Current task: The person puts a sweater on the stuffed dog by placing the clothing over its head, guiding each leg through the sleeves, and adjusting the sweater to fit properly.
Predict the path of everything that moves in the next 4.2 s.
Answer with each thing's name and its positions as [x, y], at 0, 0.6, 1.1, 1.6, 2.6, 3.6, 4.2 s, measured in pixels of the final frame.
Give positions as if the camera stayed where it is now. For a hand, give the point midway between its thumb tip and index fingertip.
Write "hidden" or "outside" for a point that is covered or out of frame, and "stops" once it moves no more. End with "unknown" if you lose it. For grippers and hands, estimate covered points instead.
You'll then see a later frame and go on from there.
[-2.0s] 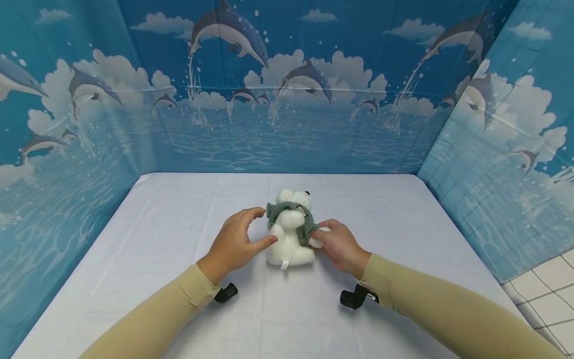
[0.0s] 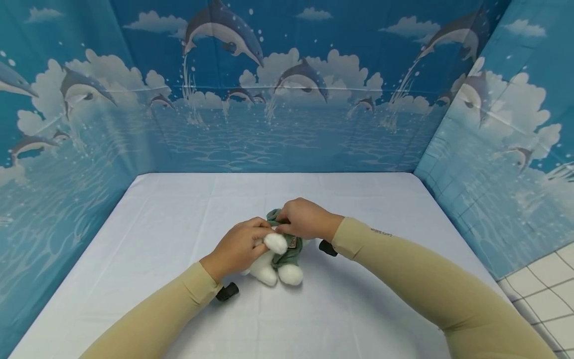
right hand: [287, 231] [298, 221] [296, 233] [294, 255] [291, 240] [289, 245] [287, 241]

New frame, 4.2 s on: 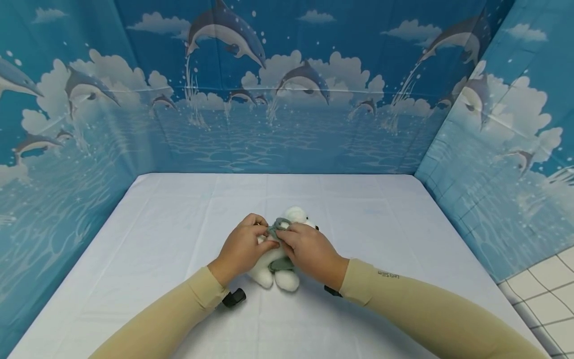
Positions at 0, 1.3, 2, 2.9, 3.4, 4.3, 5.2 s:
small green sweater: [280, 243] [280, 247] [283, 249] [285, 251] [285, 251] [286, 251] [290, 254]
left hand: [284, 245] [287, 230] [285, 237] [286, 229] [288, 226] [291, 224] [287, 231]
right hand: [287, 241] [288, 250] [289, 239] [295, 239] [297, 244] [301, 248] [297, 233]

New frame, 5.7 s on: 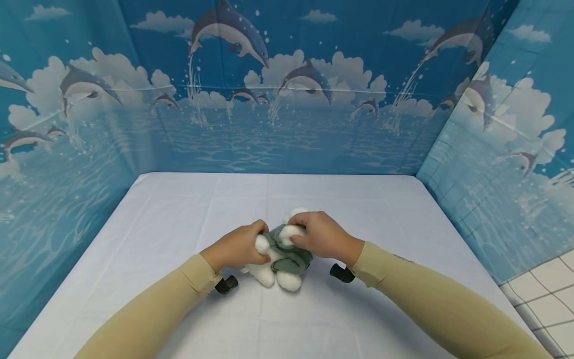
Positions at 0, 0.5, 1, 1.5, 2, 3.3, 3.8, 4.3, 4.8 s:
white stuffed dog: [283, 249] [287, 231] [290, 244] [290, 245] stops
small green sweater: [289, 253] [287, 227] [296, 245] [295, 246] [294, 249] [287, 250] [287, 251] [285, 249] [281, 250]
left hand: [279, 248] [283, 231] [291, 252] [292, 243] [286, 247] [276, 250] [279, 250] [273, 249] [280, 237]
right hand: [299, 235] [306, 232] [307, 235] [306, 237] [306, 231] [301, 242] [300, 242] [303, 237] [316, 206]

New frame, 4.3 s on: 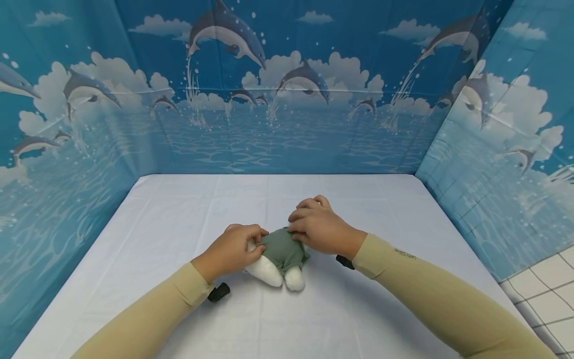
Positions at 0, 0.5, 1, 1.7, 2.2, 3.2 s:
white stuffed dog: [285, 247] [284, 245] [286, 244] [285, 228] [290, 218] [291, 226]
small green sweater: [283, 249] [279, 249] [284, 250] [286, 250] [291, 238] [292, 247]
left hand: [272, 249] [278, 237] [297, 238] [293, 210] [290, 201] [289, 213]
right hand: [301, 237] [314, 205] [313, 208] [308, 201] [310, 196] [310, 210]

